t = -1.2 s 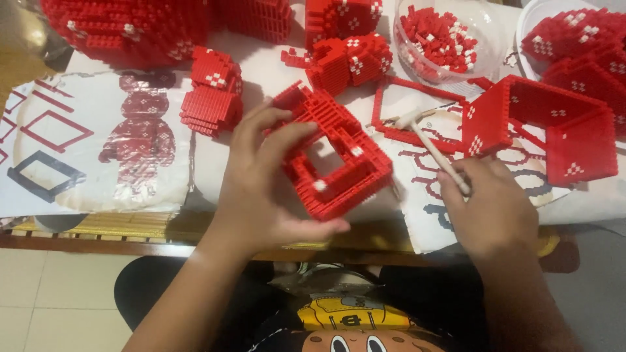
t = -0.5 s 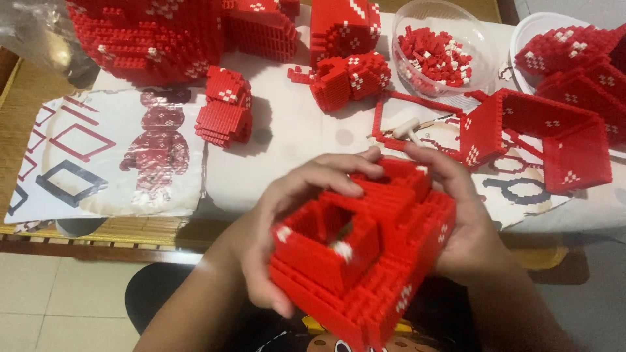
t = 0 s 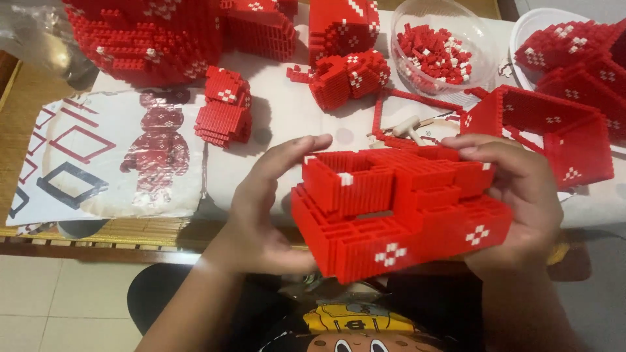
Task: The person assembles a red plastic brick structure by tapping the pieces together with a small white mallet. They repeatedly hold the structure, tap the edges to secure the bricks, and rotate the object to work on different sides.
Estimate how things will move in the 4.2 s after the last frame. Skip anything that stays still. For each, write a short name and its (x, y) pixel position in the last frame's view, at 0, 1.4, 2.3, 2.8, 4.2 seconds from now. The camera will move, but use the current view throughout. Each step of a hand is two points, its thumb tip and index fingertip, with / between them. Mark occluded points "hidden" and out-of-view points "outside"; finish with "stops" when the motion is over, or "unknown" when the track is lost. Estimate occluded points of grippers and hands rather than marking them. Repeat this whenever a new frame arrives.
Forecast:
red brick box structure with two square openings: (399, 210) (330, 162) (327, 158) (323, 156) (328, 163)
small white mallet: (413, 134) (430, 158) (364, 167) (377, 161) (425, 151)
left hand: (336, 245)/(311, 145) (311, 203)/(306, 162) (304, 175)/(304, 119) (302, 174)/(299, 121) (311, 203)/(304, 125)
right hand: (460, 197)/(471, 155) (446, 183)/(466, 158) (395, 200)/(380, 195) (406, 201)/(387, 195) (434, 174)/(447, 157)

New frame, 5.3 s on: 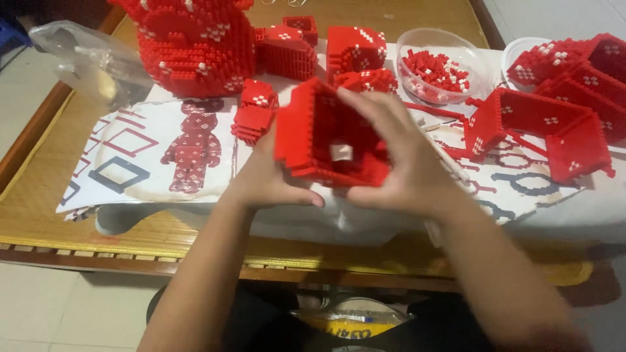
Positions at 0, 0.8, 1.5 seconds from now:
red brick box structure with two square openings: (331, 135) (344, 152) (346, 149)
left hand: (323, 203)/(315, 112) (327, 182)/(318, 115) (331, 181)/(321, 106)
right hand: (344, 193)/(341, 95) (406, 171)/(415, 129) (452, 176)/(464, 169)

